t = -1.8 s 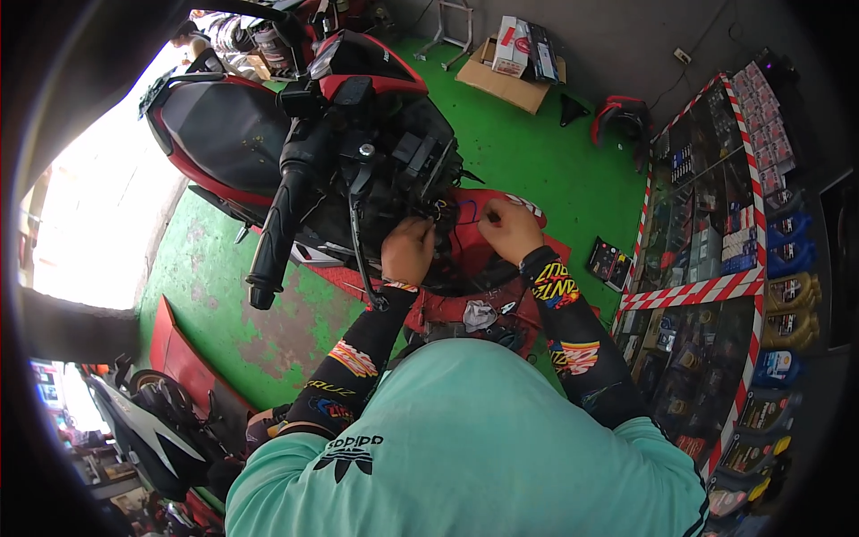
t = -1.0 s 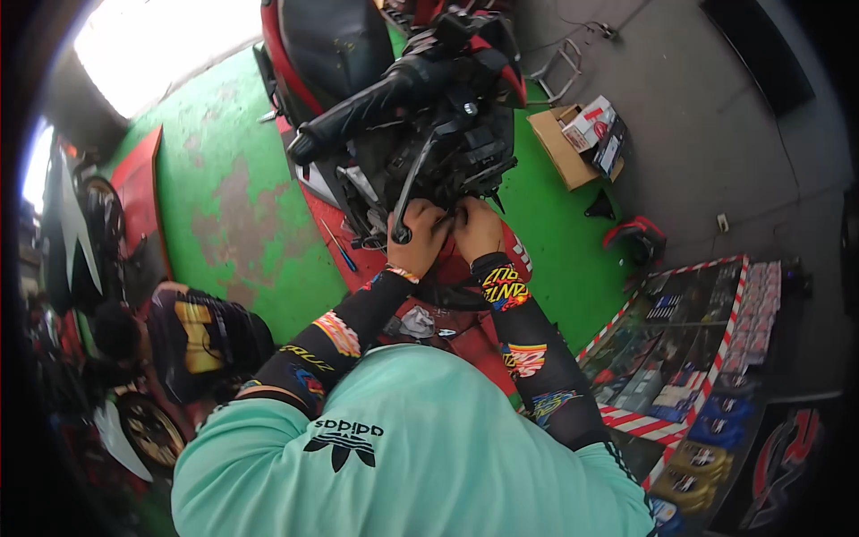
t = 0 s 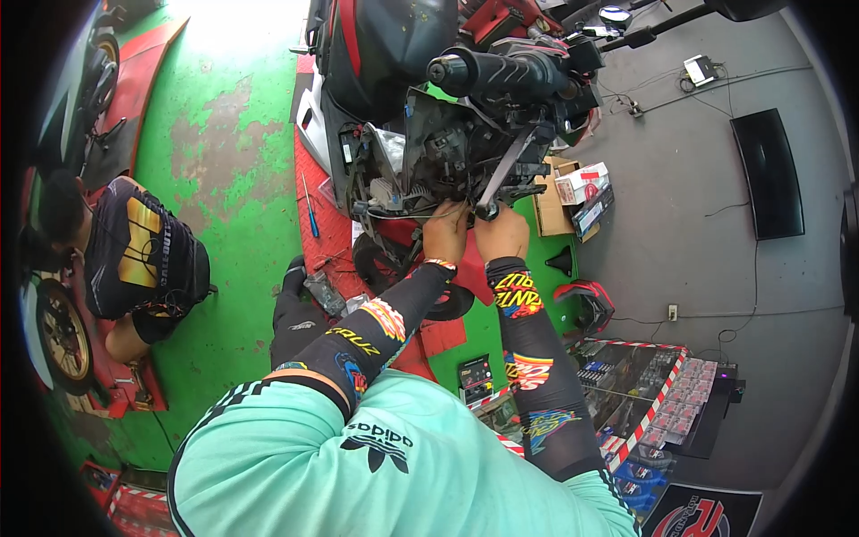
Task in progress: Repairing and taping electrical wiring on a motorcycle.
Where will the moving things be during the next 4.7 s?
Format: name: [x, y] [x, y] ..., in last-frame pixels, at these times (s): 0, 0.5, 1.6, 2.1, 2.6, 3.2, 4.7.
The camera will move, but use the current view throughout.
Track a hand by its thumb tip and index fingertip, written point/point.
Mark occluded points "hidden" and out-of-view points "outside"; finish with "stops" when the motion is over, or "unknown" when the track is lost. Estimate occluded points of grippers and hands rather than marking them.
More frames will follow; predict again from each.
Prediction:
blue-purple sleeved wires: [471, 215] hidden [480, 222] [482, 227] [484, 232] [480, 230] hidden
right hand: [482, 210]/[484, 209] [474, 207]/[480, 203] [492, 222]/[493, 227] [456, 210]/[457, 212] [500, 230]/[500, 233] [490, 245]/[490, 247] [480, 211]/[481, 220]

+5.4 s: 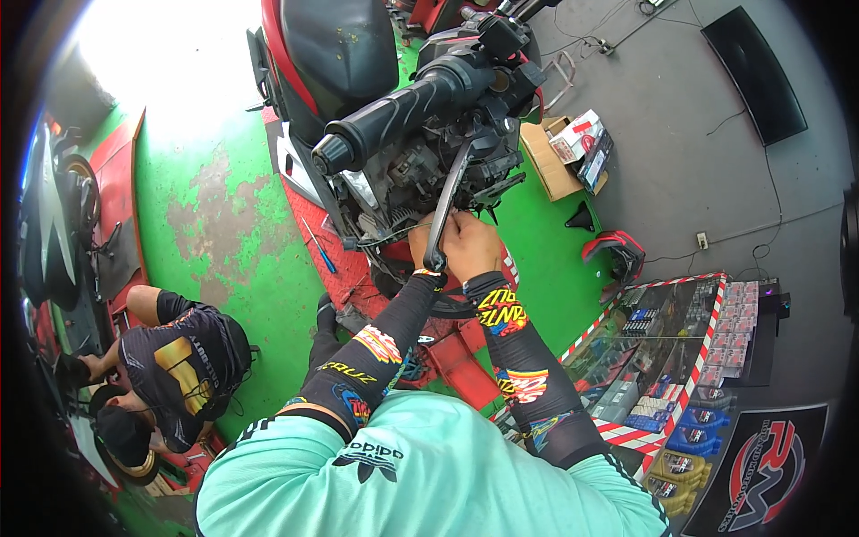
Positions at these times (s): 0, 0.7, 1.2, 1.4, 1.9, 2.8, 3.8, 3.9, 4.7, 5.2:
left hand: [446, 218]/[446, 206] [424, 265]/[429, 253] [437, 198]/[420, 201] [440, 200]/[423, 202] [431, 193]/[423, 190] [320, 129]/[319, 118] [385, 144]/[404, 135] [389, 132]/[404, 126] [390, 120]/[403, 112] [390, 154]/[405, 152]
right hand: [448, 217]/[453, 228] [468, 331]/[467, 321] [433, 417]/[434, 417] [429, 425]/[425, 427] [432, 415]/[427, 417] [451, 409]/[446, 409] [353, 421]/[352, 422] [369, 409]/[368, 411] [385, 413]/[384, 414] [319, 418]/[330, 417]

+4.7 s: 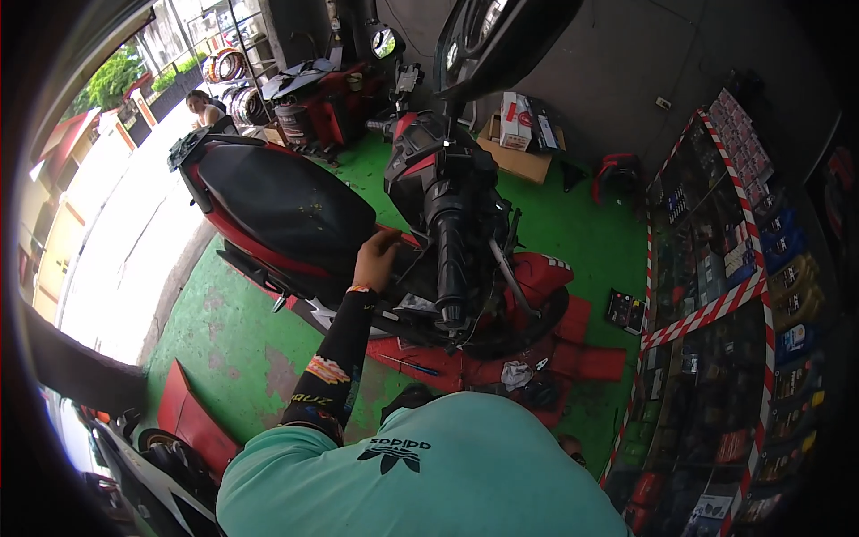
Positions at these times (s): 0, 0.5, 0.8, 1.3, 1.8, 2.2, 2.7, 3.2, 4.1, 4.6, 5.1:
left hand: [398, 247]/[401, 234] [416, 267]/[425, 258] [413, 266]/[423, 258] [421, 167]/[442, 138] [452, 135]/[486, 134] [443, 134]/[486, 137] [437, 145]/[470, 126] [442, 143]/[465, 120] [442, 145]/[467, 123] [446, 153]/[469, 132] [442, 138]/[470, 123]
right hand: [554, 436]/[554, 437] [508, 481]/[515, 474] [503, 468]/[505, 468] [466, 478]/[472, 478] [464, 481]/[460, 483] [462, 485]/[457, 487] [453, 491]/[448, 493] [454, 488]/[448, 492] [453, 485]/[446, 490] [454, 485]/[452, 488] [458, 490]/[454, 493]

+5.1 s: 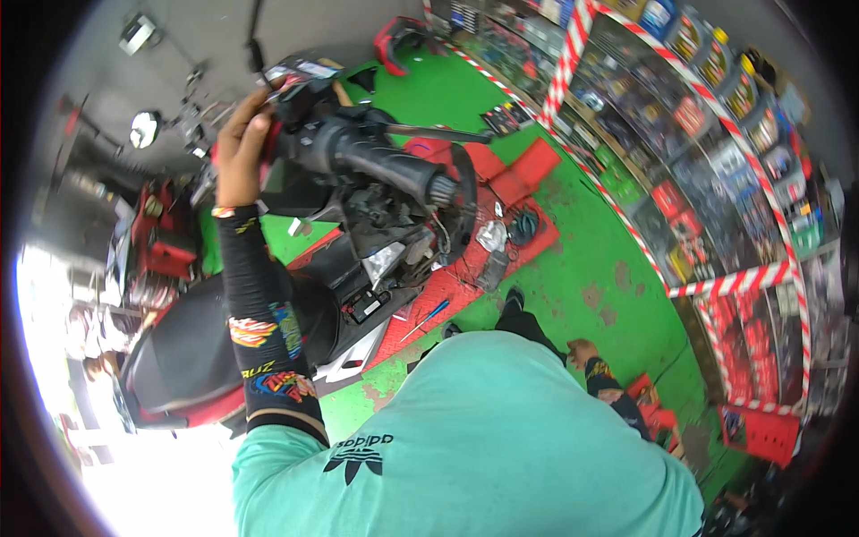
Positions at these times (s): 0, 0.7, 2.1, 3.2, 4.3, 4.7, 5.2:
teal-handled wire stripper: [525, 226] [525, 226] hidden [515, 226] [525, 227] [495, 186] [427, 188]
left hand: [263, 119]/[270, 91] [349, 236]/[341, 231] [419, 210]/[408, 203] [341, 230]/[323, 240] [360, 261]/[350, 263] [400, 210]/[396, 213] [409, 202]/[408, 206]
right hand: [563, 345]/[563, 350] [564, 342]/[567, 342] [441, 164]/[431, 167] [514, 244]/[524, 245] [527, 233]/[525, 240] [519, 220]/[499, 222] [445, 208]/[429, 194]

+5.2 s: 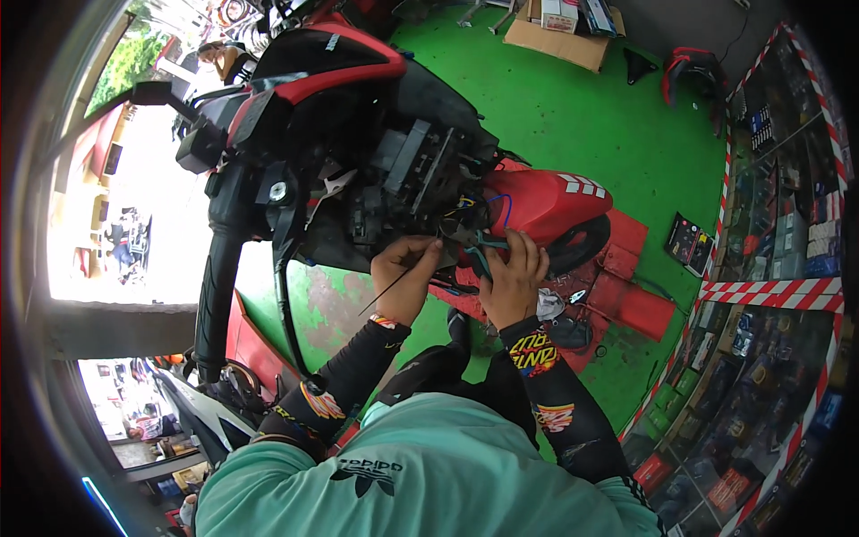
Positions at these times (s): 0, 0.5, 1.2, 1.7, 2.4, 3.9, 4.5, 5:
teal-handled wire stripper: [479, 251] [483, 251] [480, 246] [480, 249] [482, 243] [540, 445] [586, 374] [608, 308]
thin black wire: [400, 278] [400, 270] [408, 268] [414, 264] [419, 256] hidden hidden hidden
left hand: [437, 246]/[437, 246] [444, 245]/[448, 241] [446, 247]/[451, 241] [449, 246]/[454, 240] [453, 240]/[457, 235] [451, 347]/[472, 307] [158, 332]/[159, 316] [170, 311]/[152, 273]
right hand: [487, 277]/[491, 251] [484, 276]/[491, 249] [475, 274]/[488, 247] [475, 274]/[481, 258] [481, 273]/[491, 253] [525, 446]/[532, 452] [576, 383]/[582, 382] [605, 326]/[612, 309]

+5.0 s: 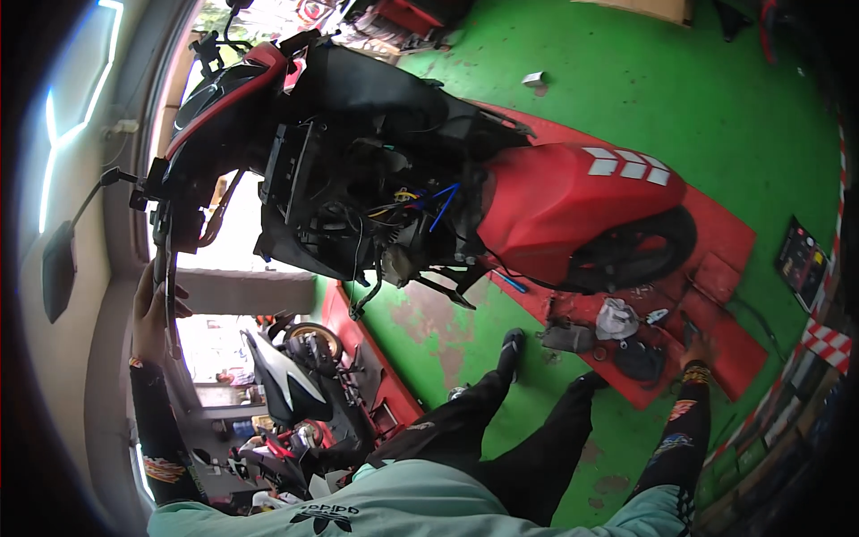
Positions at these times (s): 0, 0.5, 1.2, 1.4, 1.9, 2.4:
left hand: [162, 283]/[162, 258] [167, 287]/[166, 261] [178, 285]/[177, 257] [182, 285]/[180, 258] [178, 285]/[178, 256] [148, 333]/[141, 307]
right hand: [680, 357]/[695, 336] [693, 324]/[702, 315] [476, 191]/[475, 181] [478, 181]/[473, 174] [485, 178]/[473, 173] [486, 179]/[477, 173]

